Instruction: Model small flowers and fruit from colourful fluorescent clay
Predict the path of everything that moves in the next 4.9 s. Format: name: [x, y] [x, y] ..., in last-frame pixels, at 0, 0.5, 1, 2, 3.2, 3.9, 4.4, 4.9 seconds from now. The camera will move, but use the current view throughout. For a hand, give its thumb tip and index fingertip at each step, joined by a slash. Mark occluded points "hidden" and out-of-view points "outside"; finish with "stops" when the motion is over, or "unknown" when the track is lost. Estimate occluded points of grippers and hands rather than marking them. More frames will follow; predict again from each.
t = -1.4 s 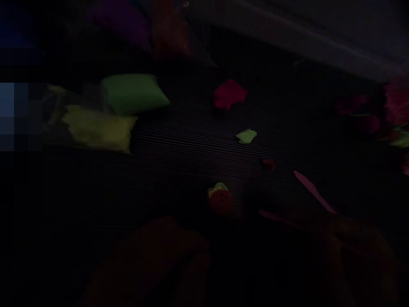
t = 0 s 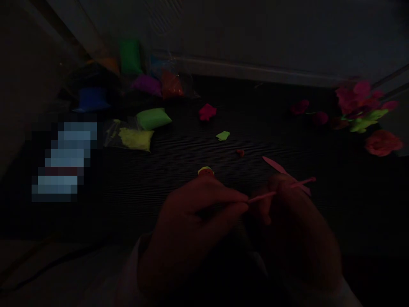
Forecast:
thin pink sculpting tool: [280, 190] [315, 196] [242, 193] stops
tiny red clay bit: [247, 201] [243, 204] [243, 217] hidden hidden [227, 211] hidden hidden
left hand: [239, 207]/[248, 204] [236, 210]/[244, 210] [239, 218]/[245, 221] [217, 215]/[213, 216] [203, 205]/[211, 203] [215, 207]/[225, 209] [219, 208]/[232, 211] [156, 162]/[206, 141]
right hand: [283, 184]/[275, 197] [282, 187]/[271, 181] [263, 208]/[248, 188] [245, 208]/[243, 203] [234, 190]/[228, 183] [252, 212]/[244, 199] [232, 216]/[220, 211] [205, 260]/[193, 250]

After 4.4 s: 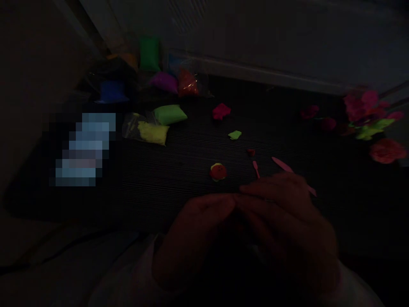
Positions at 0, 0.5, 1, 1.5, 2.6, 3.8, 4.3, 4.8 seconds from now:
left hand: [236, 199]/[249, 203] [180, 154]/[228, 136] [169, 152]/[218, 134] [174, 150]/[222, 134] [171, 151]/[226, 137] [200, 165]/[229, 134] [169, 154]/[195, 143] [211, 178]/[215, 169]
right hand: [248, 207]/[238, 202] [226, 244]/[215, 234] [223, 275]/[210, 246] [232, 261]/[214, 232] [235, 251]/[219, 240] [225, 236]/[215, 227] [233, 192]/[227, 186] [232, 177]/[224, 173]

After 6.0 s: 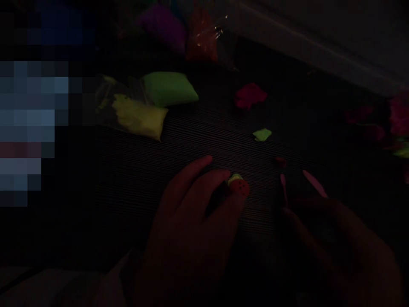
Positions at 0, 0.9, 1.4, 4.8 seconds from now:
thin pink sculpting tool: [286, 198] [305, 220] [325, 224] [293, 191]
left hand: [230, 206]/[241, 196] [231, 205]/[241, 194] [230, 206]/[239, 195] [228, 200]/[240, 185]
right hand: [288, 221]/[287, 210] [313, 229]/[294, 208] [315, 220]/[302, 216] [293, 205]/[284, 196]

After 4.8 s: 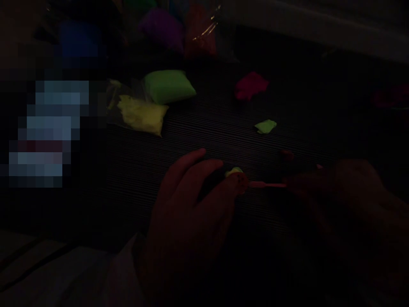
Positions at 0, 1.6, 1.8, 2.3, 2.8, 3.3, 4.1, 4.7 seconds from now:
thin pink sculpting tool: [300, 187] [298, 187] [293, 188] [302, 178] [293, 182] stops
left hand: [226, 193]/[238, 178] [228, 193]/[239, 177] [228, 195]/[239, 179] [241, 204]/[247, 202] [264, 201]/[266, 193] [264, 204]/[267, 201] [232, 188]/[233, 181] [227, 193]/[228, 177]
right hand: [300, 202]/[288, 192] [294, 193]/[282, 186] [289, 197]/[279, 189] [294, 184]/[284, 175] [286, 184]/[275, 177] stops

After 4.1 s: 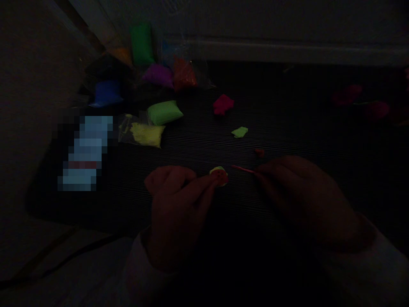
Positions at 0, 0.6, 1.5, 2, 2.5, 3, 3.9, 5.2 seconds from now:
thin pink sculpting tool: [265, 175] [267, 175] [255, 182] [255, 183] [254, 183] [254, 182] [261, 169] [272, 179]
left hand: [213, 182]/[215, 177] [210, 186]/[211, 174] [218, 186]/[218, 173] [217, 186]/[217, 173] [218, 186]/[217, 173] [219, 186]/[218, 173] [173, 172]/[177, 168] [220, 234]/[217, 206]
right hand: [260, 179]/[254, 173] [260, 179]/[256, 173] [254, 193]/[242, 183] [254, 195]/[239, 184] [252, 192]/[243, 185] [252, 194]/[242, 187] [268, 170]/[261, 158] [271, 233]/[267, 232]

